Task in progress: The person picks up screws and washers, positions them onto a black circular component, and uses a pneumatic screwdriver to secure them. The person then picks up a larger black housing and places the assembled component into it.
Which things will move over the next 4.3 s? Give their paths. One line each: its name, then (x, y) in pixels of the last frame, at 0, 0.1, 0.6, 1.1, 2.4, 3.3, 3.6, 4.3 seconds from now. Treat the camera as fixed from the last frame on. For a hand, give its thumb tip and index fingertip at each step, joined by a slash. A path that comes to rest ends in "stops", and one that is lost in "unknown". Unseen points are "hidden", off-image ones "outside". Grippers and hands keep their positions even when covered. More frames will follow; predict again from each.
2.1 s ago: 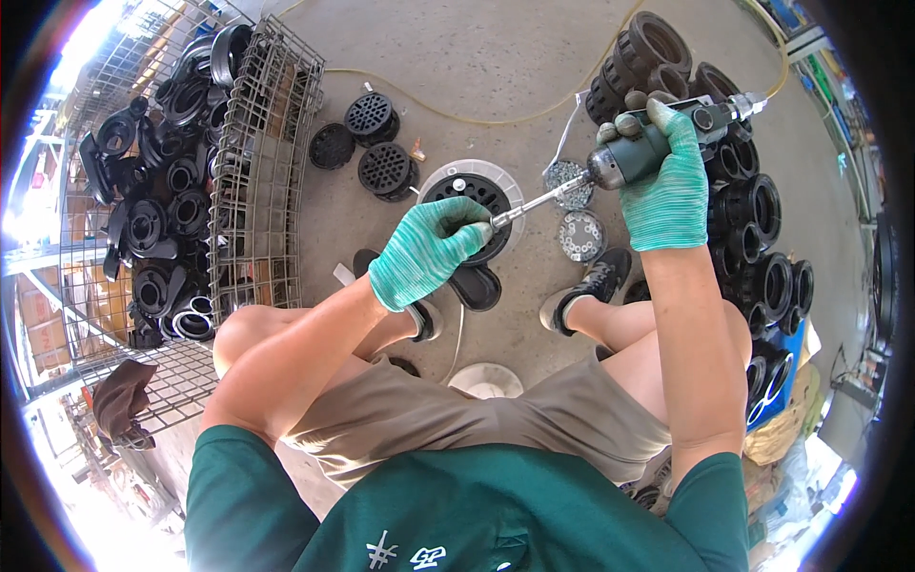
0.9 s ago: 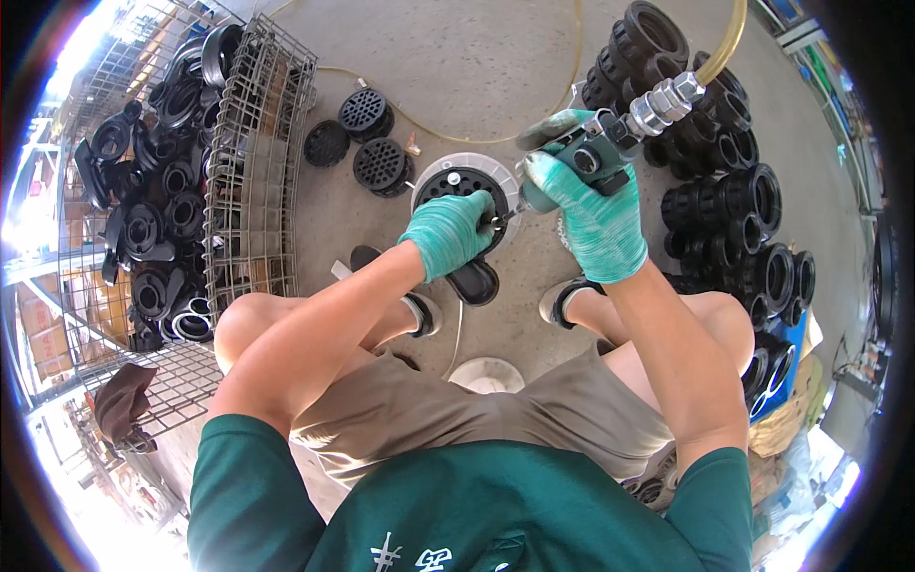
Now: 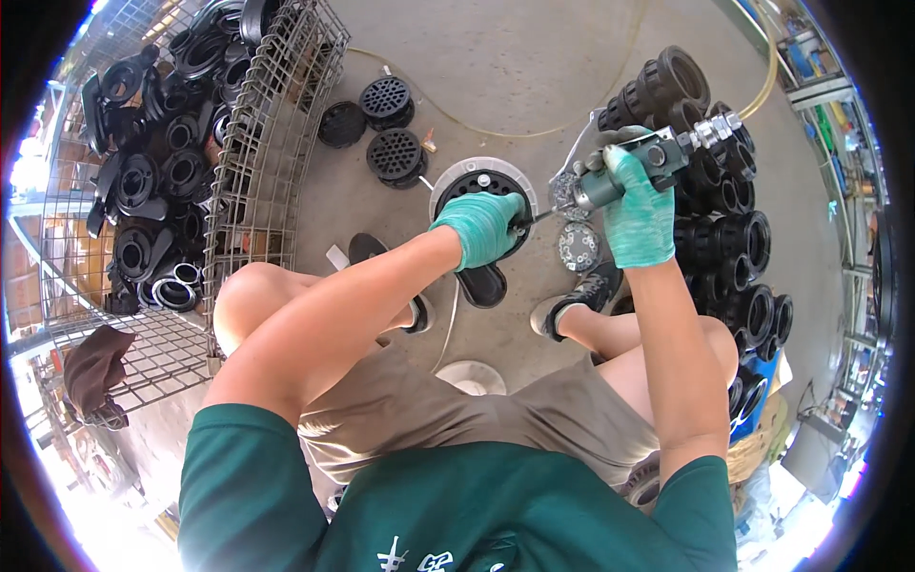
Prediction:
green pneumatic screwdriver: (626, 172) (629, 167) (552, 201) (561, 207) (614, 201) (516, 299) (519, 298) (525, 264)
silver screw: hidden hidden hidden hidden (451, 137) (453, 79) hidden hidden
left hand: (513, 231)/(514, 217) (513, 232)/(515, 219) (524, 232)/(525, 216) (524, 235)/(519, 223) (444, 134)/(464, 122) (455, 79)/(459, 78) (438, 66)/(444, 72) (433, 32)/(436, 27)
right hand: (609, 155)/(619, 134) (615, 143)/(624, 130) (506, 222)/(512, 175) (522, 231)/(522, 200) (589, 192)/(592, 181) (507, 269)/(519, 261) (515, 272)/(526, 256) (484, 168)/(474, 167)

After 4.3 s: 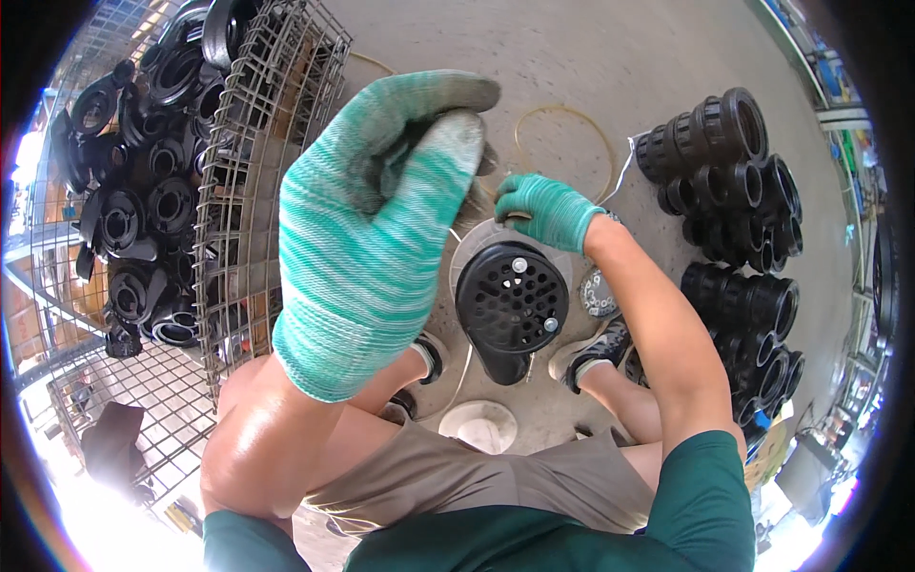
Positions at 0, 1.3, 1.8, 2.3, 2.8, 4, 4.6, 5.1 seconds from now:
silver screw: hidden (546, 148) (632, 298) (623, 349) (612, 331) (626, 351) (567, 290) (538, 254)
small metal washer: hidden hidden (637, 292) (624, 344) (619, 336) (630, 351) (567, 293) (535, 257)
left hand: (478, 122)/(478, 93) (546, 169)/(524, 126) (622, 313)/(636, 277) (607, 362)/(626, 330) (595, 346)/(603, 310) (604, 368)/(624, 327) (558, 305)/(550, 273) (516, 273)/(513, 236)
right hand: (514, 220)/(502, 217) (595, 293)/(599, 282) (651, 291)/(645, 271) (657, 337)/(639, 306) (640, 337)/(637, 312) (647, 350)/(644, 321) (583, 270)/(584, 270) (537, 308)/(547, 305)

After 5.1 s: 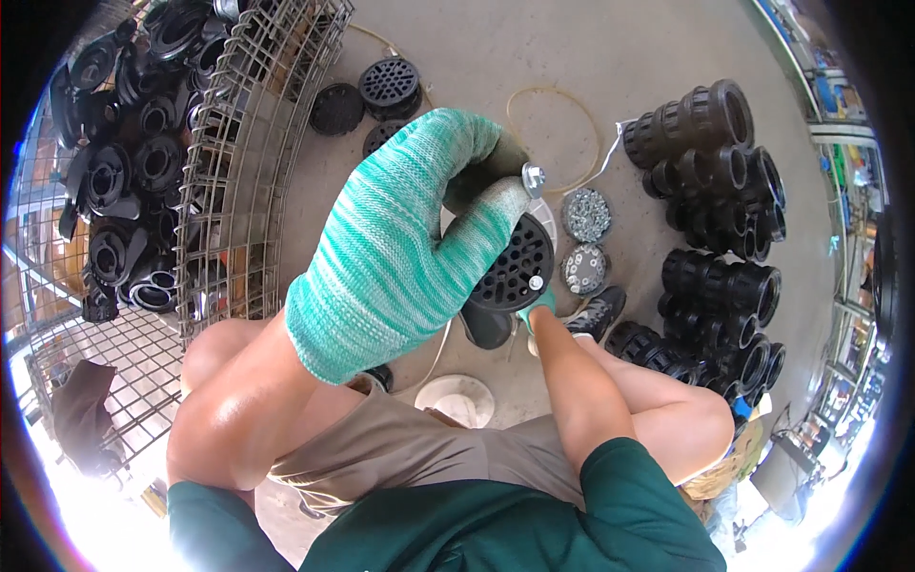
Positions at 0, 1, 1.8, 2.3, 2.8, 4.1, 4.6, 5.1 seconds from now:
green pneumatic screwdriver: (520, 317) (782, 340) (697, 349) (611, 343) (577, 375) (478, 373) (490, 372) (474, 378)
silver screw: (533, 177) (486, 268) (467, 270) (467, 263) (471, 257) hidden hidden hidden
small metal washer: (530, 180) (486, 268) (467, 270) hidden hidden hidden hidden hidden
left hand: (511, 193)/(509, 160) (477, 277)/(482, 255) (463, 286)/(471, 260) (463, 275)/(461, 256) (472, 264)/(471, 251) (476, 277)/(486, 238) (479, 268)/(490, 239) (482, 253)/(495, 219)
right hand: (517, 284)/(527, 282) (763, 182)/(752, 157) (693, 193)/(690, 168) (548, 268)/(576, 218) (524, 297)/(551, 248) (452, 327)/(446, 290) (457, 319)/(453, 285) (450, 332)/(437, 305)

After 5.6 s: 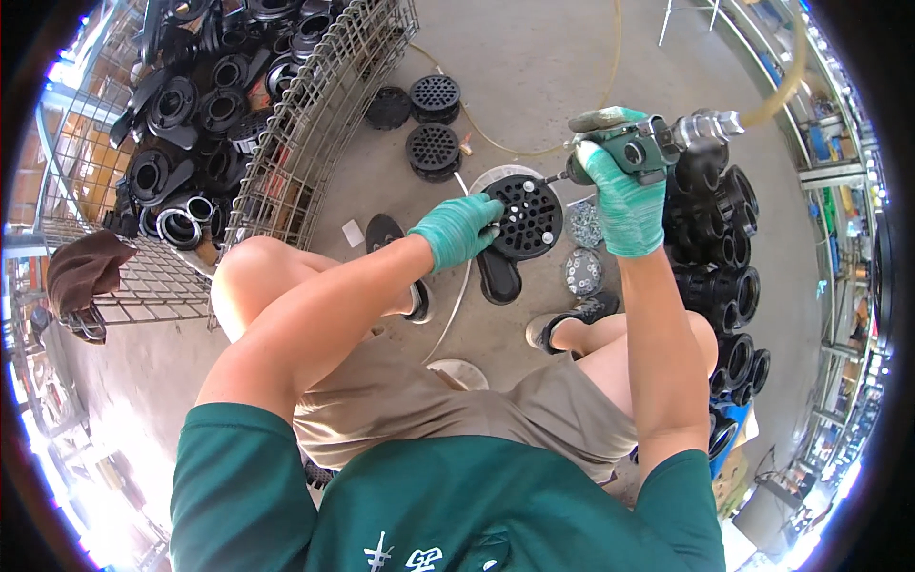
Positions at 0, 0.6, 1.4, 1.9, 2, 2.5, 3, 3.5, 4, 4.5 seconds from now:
green pneumatic screwdriver: (622, 154) (579, 145) (577, 138) (643, 145) (655, 154) (672, 195) (651, 202) (669, 205) (627, 200) (560, 179)
black housing with perforated cover: (520, 225) (520, 225) (520, 225) (538, 228) (537, 228) (546, 231) (545, 236) (548, 236) (533, 232) (506, 238)
left hand: (492, 230)/(496, 216) (492, 230)/(496, 215) (490, 230)/(495, 215) (510, 207)/(516, 182) (515, 199)/(522, 176) (516, 197)/(518, 174) (535, 240)/(548, 217) (532, 241)/(540, 226) (504, 254)/(498, 190) (512, 250)/(500, 193)
right hand: (588, 142)/(596, 120) (544, 151)/(548, 133) (539, 146)/(542, 124) (604, 138)/(613, 106) (614, 147)/(627, 115) (634, 192)/(647, 154) (611, 204)/(622, 170) (626, 204)/(641, 171) (579, 197)/(599, 160) (511, 187)/(521, 156)

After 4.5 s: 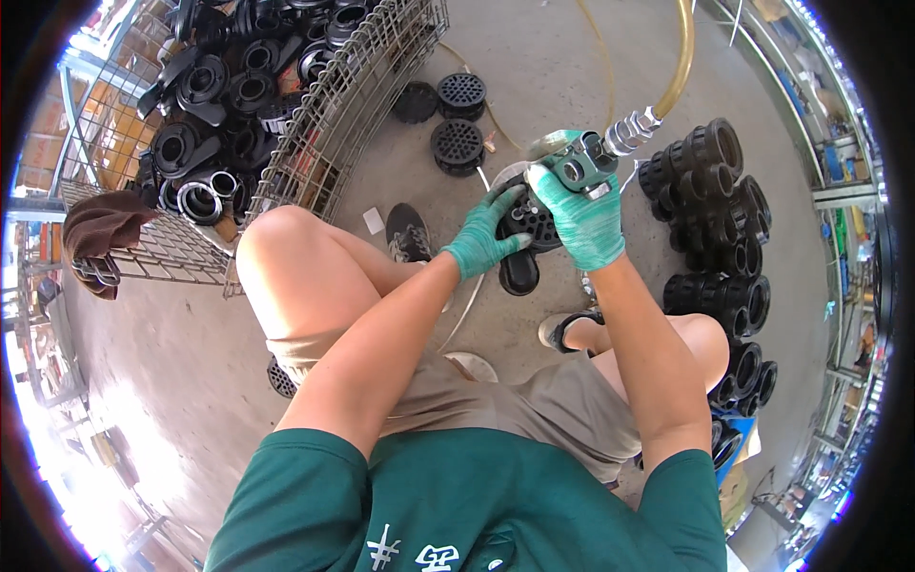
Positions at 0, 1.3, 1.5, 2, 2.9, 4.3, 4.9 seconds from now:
green pneumatic screwdriver: (580, 166) (559, 176) (559, 173) (553, 177) (560, 172) (559, 168) (644, 152)
left hand: (530, 241)/(520, 186) (530, 243)/(521, 190) (532, 243)/(525, 190) (532, 243)/(523, 193) (531, 244)/(523, 190) (532, 244)/(522, 189) (515, 221)/(517, 201)
right hand: (534, 172)/(545, 142) (513, 192)/(515, 161) (513, 191)/(517, 161) (508, 196)/(508, 167) (514, 187)/(516, 161) (515, 185)/(514, 154) (595, 149)/(605, 107)

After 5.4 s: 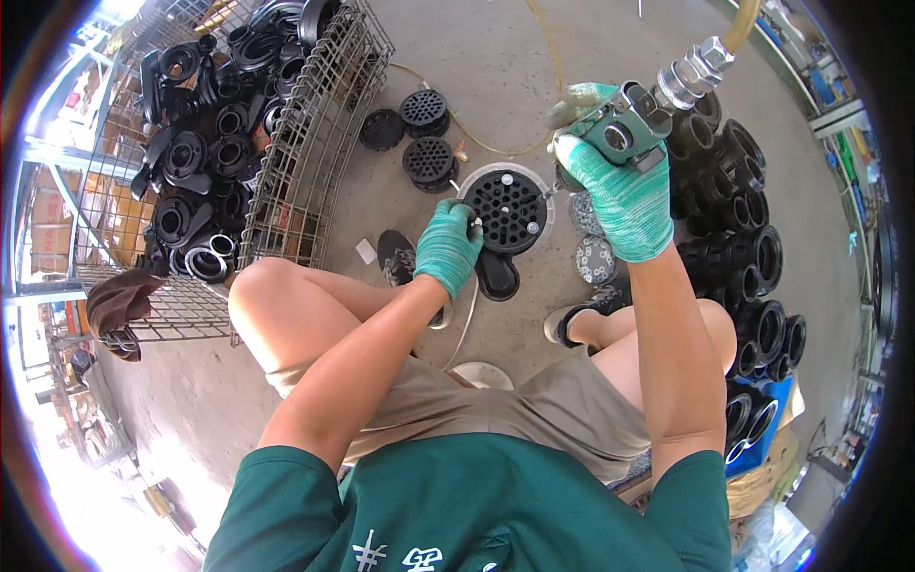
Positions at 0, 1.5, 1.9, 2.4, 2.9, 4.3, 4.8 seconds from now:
green pneumatic screwdriver: (618, 136) (575, 222) (533, 253) (555, 236) hidden (602, 272) (602, 272)
black housing with perforated cover: (505, 219) (507, 223) (507, 221) (505, 219) (503, 213) (702, 375) (708, 372)
left hand: (476, 225)/(471, 214) (502, 189)/(498, 174) (497, 196)/(495, 180) (515, 223)/(517, 164) (502, 223)/(514, 151) (458, 145)/(465, 119) (456, 163)/(470, 139)
right hand: (564, 141)/(569, 96) (561, 211)/(567, 208) (525, 266)/(538, 256) (551, 230)/(555, 228) (565, 216)/(577, 206) (670, 371)/(681, 374) (677, 374)/(697, 368)

